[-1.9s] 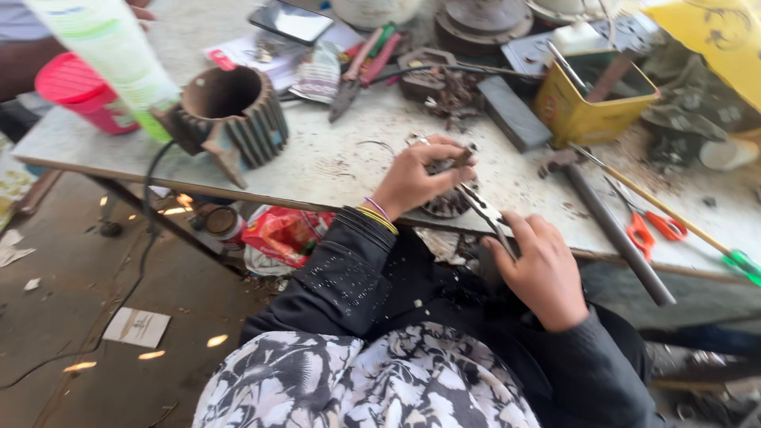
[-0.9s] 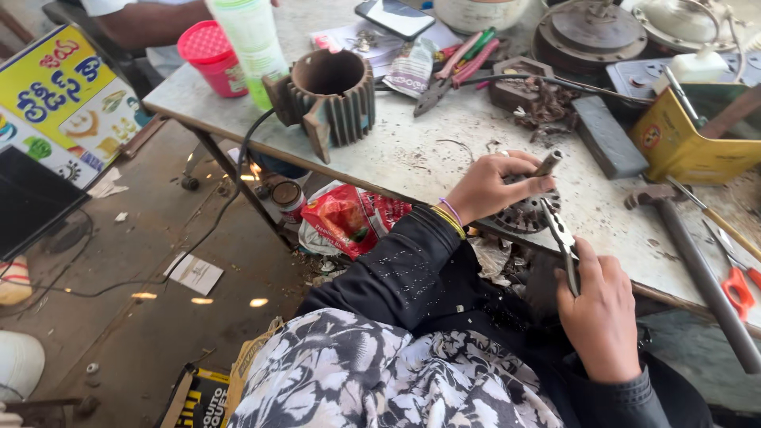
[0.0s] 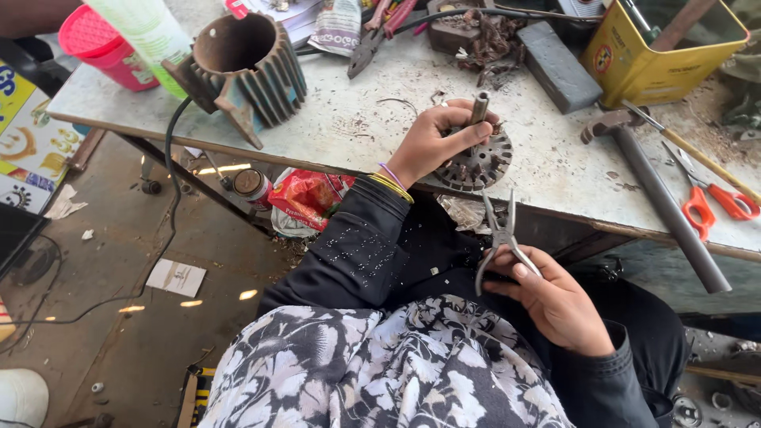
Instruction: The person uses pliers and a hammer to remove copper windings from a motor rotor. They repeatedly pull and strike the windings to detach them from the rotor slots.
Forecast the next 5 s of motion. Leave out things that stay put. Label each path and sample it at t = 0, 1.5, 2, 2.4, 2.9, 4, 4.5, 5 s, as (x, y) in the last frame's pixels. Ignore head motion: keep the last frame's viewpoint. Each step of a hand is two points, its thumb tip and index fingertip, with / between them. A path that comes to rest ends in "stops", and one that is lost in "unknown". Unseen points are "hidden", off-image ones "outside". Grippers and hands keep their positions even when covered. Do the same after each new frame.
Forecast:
silver needle-nose pliers: (503, 239) (481, 208) (478, 211) (474, 208) (475, 208) (476, 214) (474, 222) (481, 218)
left hand: (486, 131)/(487, 137) (487, 141)/(488, 146) (485, 136)/(485, 146) (475, 130)/(481, 150) (479, 134)/(486, 149) (490, 152)/(484, 141) (477, 133)/(477, 149) (483, 139)/(481, 153)
right hand: (524, 266)/(502, 252) (504, 224)/(468, 218) (488, 235)/(456, 216) (498, 227)/(455, 214) (480, 228)/(454, 223) (469, 238)/(459, 226) (479, 239)/(451, 227) (489, 229)/(458, 232)

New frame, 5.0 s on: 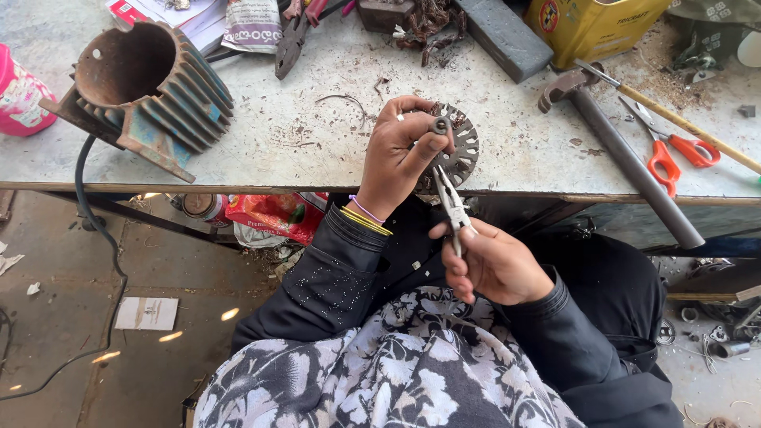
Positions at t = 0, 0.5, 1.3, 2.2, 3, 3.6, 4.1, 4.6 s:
silver needle-nose pliers: (458, 218) (448, 219) (442, 251) (538, 130) stops
claw hammer with dark handle: (620, 151) (620, 151) (620, 151) (634, 165) (544, 186) (530, 189) (614, 192) (487, 200)
left hand: (447, 138)/(446, 149) (443, 145)/(444, 150) (431, 142)/(442, 152) (416, 116)/(438, 137) (423, 112)/(440, 138) (421, 115)/(439, 136) stops
right hand: (468, 226)/(436, 233) (445, 238)/(430, 229) (447, 263)/(445, 266) (581, 136)/(585, 121) (537, 215)/(561, 160) (521, 225)/(539, 171) (563, 227)/(584, 182) (495, 227)/(510, 175)

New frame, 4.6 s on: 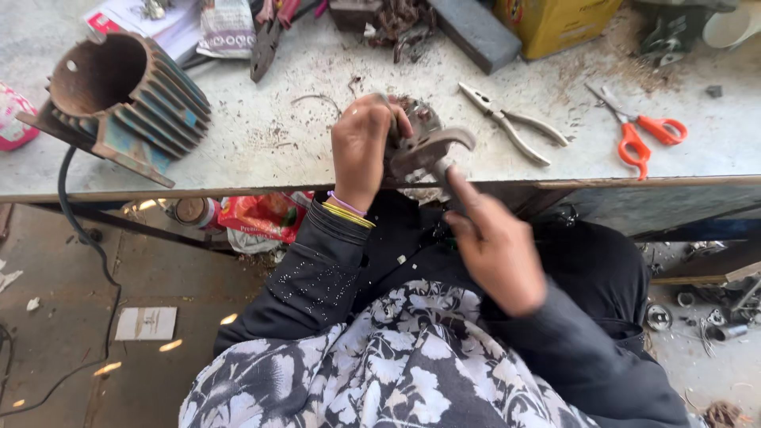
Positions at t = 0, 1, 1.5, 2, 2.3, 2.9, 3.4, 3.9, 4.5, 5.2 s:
silver needle-nose pliers: (499, 117) (499, 117) (499, 117) (499, 117) (494, 114) (526, 156) (435, 214) (436, 202) (429, 208) (429, 210)
claw hammer with dark handle: (449, 184) (522, 175) (596, 140) (646, 125) (648, 130) stops
left hand: (382, 107)/(403, 131) (353, 100)/(391, 125) (362, 99)/(393, 125) (392, 101)/(405, 94) (395, 104)/(404, 98) (398, 108)/(406, 106) (400, 114)/(409, 110) (400, 115)/(409, 111) (408, 125)/(411, 123) (416, 135)/(415, 128)
right hand: (465, 213)/(474, 160) (491, 208)/(524, 160) (579, 171)/(608, 127) (614, 121)/(617, 97) (528, 137)/(513, 112) (535, 172)/(531, 158) (458, 231)/(431, 238) (456, 220)/(415, 219) (451, 230)/(423, 228) (449, 209)/(428, 237)

